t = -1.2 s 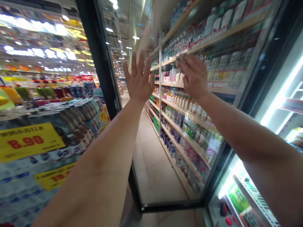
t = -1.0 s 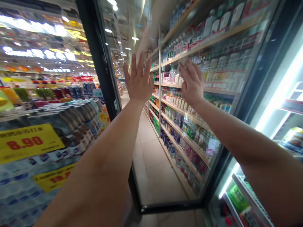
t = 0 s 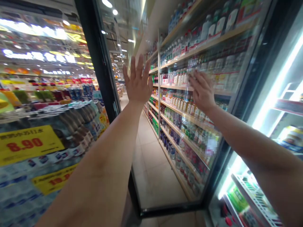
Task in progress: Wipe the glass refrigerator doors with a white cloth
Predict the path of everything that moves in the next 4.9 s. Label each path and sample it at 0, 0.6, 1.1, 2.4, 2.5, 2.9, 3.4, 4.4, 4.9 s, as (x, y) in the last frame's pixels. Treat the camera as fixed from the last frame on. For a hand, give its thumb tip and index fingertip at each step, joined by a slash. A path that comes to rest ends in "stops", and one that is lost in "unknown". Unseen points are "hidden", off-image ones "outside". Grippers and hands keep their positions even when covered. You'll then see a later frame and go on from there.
white cloth: (193, 76) (222, 78) (202, 89) (185, 88) (189, 86) (177, 77) (180, 77) (207, 101) (218, 112)
left hand: (154, 80)/(150, 61) (154, 79)/(150, 60) (152, 78)/(149, 60) (148, 112)/(142, 100) (147, 113)/(142, 100) stops
right hand: (198, 86)/(191, 76) (219, 90)/(218, 77) (203, 100)/(197, 90) (185, 102)/(178, 93) (186, 101)/(181, 90) (176, 93)/(170, 82) (179, 93)/(172, 82) (201, 111)/(201, 101) (211, 122)/(212, 112)

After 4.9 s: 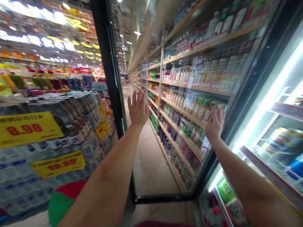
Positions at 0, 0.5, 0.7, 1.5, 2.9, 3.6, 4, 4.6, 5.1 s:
white cloth: (216, 110) (195, 113) (163, 138) (172, 122) (189, 119) (144, 125) (143, 131) (148, 116) (144, 110)
left hand: (146, 105)/(145, 93) (142, 126)/(142, 117) (142, 127)/(142, 118) (142, 130)/(141, 121) (143, 130)/(141, 121) (144, 137)/(146, 129) (144, 133)/(144, 126) (152, 120)/(151, 110) (146, 112)/(145, 102)
right hand: (209, 119)/(211, 109) (190, 125)/(190, 114) (170, 142)/(161, 139) (169, 133)/(164, 125) (186, 127)/(183, 118) (148, 132)/(145, 123) (165, 123)/(166, 111) (174, 115)/(177, 104) (173, 115)/(176, 104)

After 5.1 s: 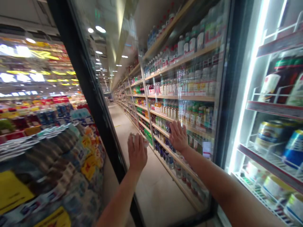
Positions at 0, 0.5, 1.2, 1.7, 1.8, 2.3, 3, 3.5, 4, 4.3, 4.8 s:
white cloth: (140, 139) (134, 131) (142, 167) (140, 158) (133, 146) (121, 110) (128, 103) (131, 100) (147, 106) (132, 85) (147, 93)
left hand: (142, 141)/(139, 131) (138, 135)/(132, 125) (143, 169)/(142, 159) (142, 160)/(138, 150) (140, 151)/(132, 142) (131, 119)/(118, 106) (135, 109)/(124, 94) (134, 107)/(132, 93) (146, 111)/(147, 99) (138, 96)/(138, 83) (151, 103)/(154, 92)
right hand: (170, 134)/(170, 124) (171, 135)/(171, 124) (172, 136)/(172, 125) (172, 134)/(171, 124) (173, 127)/(173, 116) (175, 116)/(178, 102) (175, 116)/(177, 103) (174, 116)/(177, 103) (178, 88)/(182, 74) (177, 89)/(180, 75) (177, 89)/(179, 76)

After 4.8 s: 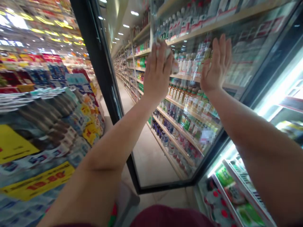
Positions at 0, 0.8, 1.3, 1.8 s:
white cloth: (167, 57) (181, 96) (162, 119) (145, 153)
left hand: (170, 74)/(176, 59) (178, 106)/(185, 99) (162, 127)/(169, 121) (142, 159)/(148, 149)
right hand: (207, 61)/(215, 41) (209, 60)/(217, 40) (210, 61)/(217, 39) (158, 135)/(159, 136)

